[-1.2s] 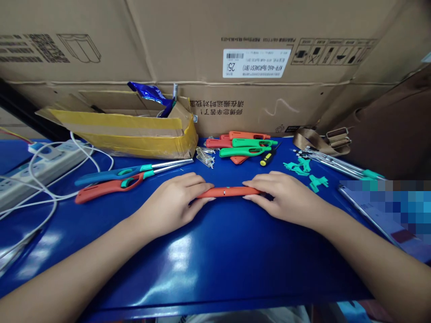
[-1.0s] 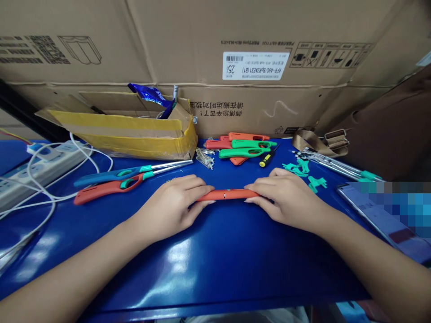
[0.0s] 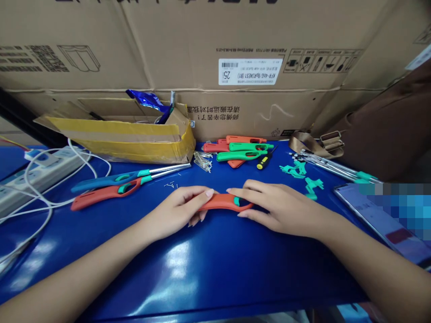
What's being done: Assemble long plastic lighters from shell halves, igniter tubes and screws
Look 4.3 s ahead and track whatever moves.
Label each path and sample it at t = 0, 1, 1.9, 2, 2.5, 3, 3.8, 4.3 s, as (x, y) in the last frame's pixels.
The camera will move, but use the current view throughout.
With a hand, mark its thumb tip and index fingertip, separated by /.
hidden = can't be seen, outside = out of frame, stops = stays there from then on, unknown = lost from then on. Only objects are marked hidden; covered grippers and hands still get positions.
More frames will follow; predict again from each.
orange long-neck lighter: (226, 203) (223, 215) (219, 205) (214, 198) (204, 187) (211, 199) stops
small teal plastic collar: (300, 199) (300, 199) (278, 183) (276, 181) (268, 176) (248, 194) stops
left hand: (217, 194)/(220, 204) (225, 227)/(230, 219) (214, 212)/(219, 206) (209, 205)/(213, 200) (204, 195)/(201, 193) (211, 206)/(212, 202) (221, 211)/(211, 219) (218, 209)/(215, 208)
right hand: (241, 213)/(229, 192) (235, 221)/(230, 217) (241, 212)/(245, 204) (247, 203)/(246, 189) (269, 179)/(264, 177) (246, 200)/(241, 189) (246, 202)/(243, 201) (246, 199)/(245, 198)

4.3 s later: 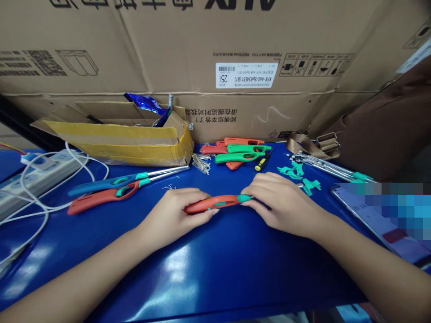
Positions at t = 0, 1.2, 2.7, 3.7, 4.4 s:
orange long-neck lighter: (211, 203) (222, 202) (241, 209) (244, 211) (245, 210)
small teal plastic collar: (244, 198) (252, 199) (266, 204) (269, 203) (270, 201)
black and yellow screwdriver: (261, 164) (261, 164) (238, 161) (252, 162) (260, 168)
tiny silver screw: hidden hidden hidden (205, 193) (216, 204)
left hand: (217, 211)/(214, 210) (212, 209)/(216, 197) (213, 223)/(220, 208) (225, 229)/(228, 209) (220, 205)/(228, 207)
right hand: (244, 201)/(243, 200) (251, 199)/(256, 201) (240, 164)/(243, 156) (267, 142)/(265, 149) (273, 150)/(269, 154)

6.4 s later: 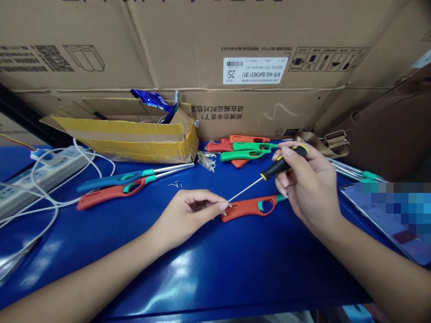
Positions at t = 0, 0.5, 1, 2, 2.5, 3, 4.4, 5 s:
black and yellow screwdriver: (274, 170) (274, 171) (277, 167) (264, 185) (261, 191) (254, 188) (251, 205) (257, 208)
tiny silver screw: (226, 205) (228, 207) (227, 206) (219, 219) (219, 220) (220, 219) hidden hidden
left hand: (229, 206)/(232, 210) (230, 209)/(231, 215) (230, 210)/(231, 211) (232, 229)/(237, 211) stops
right hand: (281, 149)/(281, 148) (281, 149)/(280, 148) (264, 166)/(279, 141) (247, 196)/(271, 143) (245, 200)/(264, 160) (246, 204)/(251, 157) (262, 215)/(239, 184) (255, 215)/(242, 193)

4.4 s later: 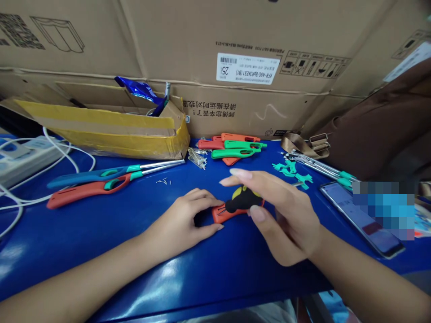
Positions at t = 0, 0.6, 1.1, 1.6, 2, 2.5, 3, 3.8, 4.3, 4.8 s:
black and yellow screwdriver: (240, 200) (246, 204) (239, 189) (239, 188) (241, 184) (240, 196) (240, 191) (238, 196) (239, 194) (237, 202)
right hand: (251, 210)/(229, 179) (244, 211)/(232, 189) (245, 202)/(231, 164) (244, 198)/(232, 165) (244, 192)/(236, 157) (228, 207)/(225, 182) (230, 202)/(227, 174) (235, 207)/(222, 183) (228, 204)/(222, 175) (228, 212)/(218, 183)

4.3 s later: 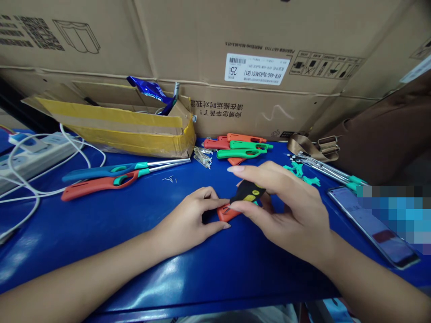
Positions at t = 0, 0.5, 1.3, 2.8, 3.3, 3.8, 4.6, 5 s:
black and yellow screwdriver: (246, 194) (244, 201) (243, 202) (244, 184) (241, 207) (245, 189) (245, 186) (243, 192)
right hand: (235, 203)/(230, 174) (234, 212)/(226, 182) (239, 211)/(225, 187) (248, 196)/(234, 157) (247, 214)/(223, 193) (248, 199)/(235, 170) (248, 199)/(231, 164) (238, 201)/(226, 171)

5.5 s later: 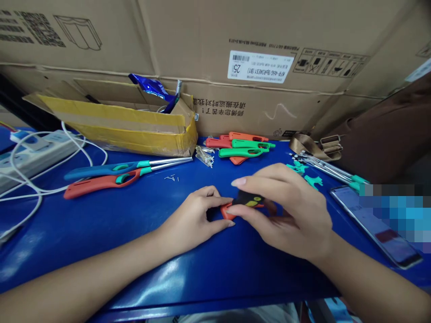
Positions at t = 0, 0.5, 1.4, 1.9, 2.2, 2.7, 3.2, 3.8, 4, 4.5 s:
orange long-neck lighter: (242, 206) (243, 206) (241, 208) (221, 206) (221, 207) (203, 187) (193, 183) (184, 182) (165, 169) (107, 153)
small teal plastic collar: hidden hidden (268, 195) (253, 205) (251, 204) (228, 170) (218, 162) (206, 169) (187, 160) (143, 153)
black and yellow screwdriver: (249, 200) (239, 198) (285, 150) (266, 162) (260, 164) (300, 139) (290, 148) (281, 171) hidden hidden
left hand: (233, 218)/(235, 210) (234, 219)/(235, 209) (220, 222)/(224, 205) (219, 215)/(220, 195) (233, 217)/(230, 200) (217, 195)/(199, 193) (212, 185)/(191, 195) (193, 189)/(188, 188) (183, 172)/(171, 175) (141, 160)/(142, 163)
right hand: (235, 203)/(229, 189) (243, 204)/(224, 186) (292, 139)/(303, 135) (266, 161)/(281, 157) (262, 163)/(275, 162) (297, 136)/(299, 130) (276, 150)/(281, 149) (281, 171)/(272, 166) (264, 165)/(258, 162) (256, 173)/(250, 172)

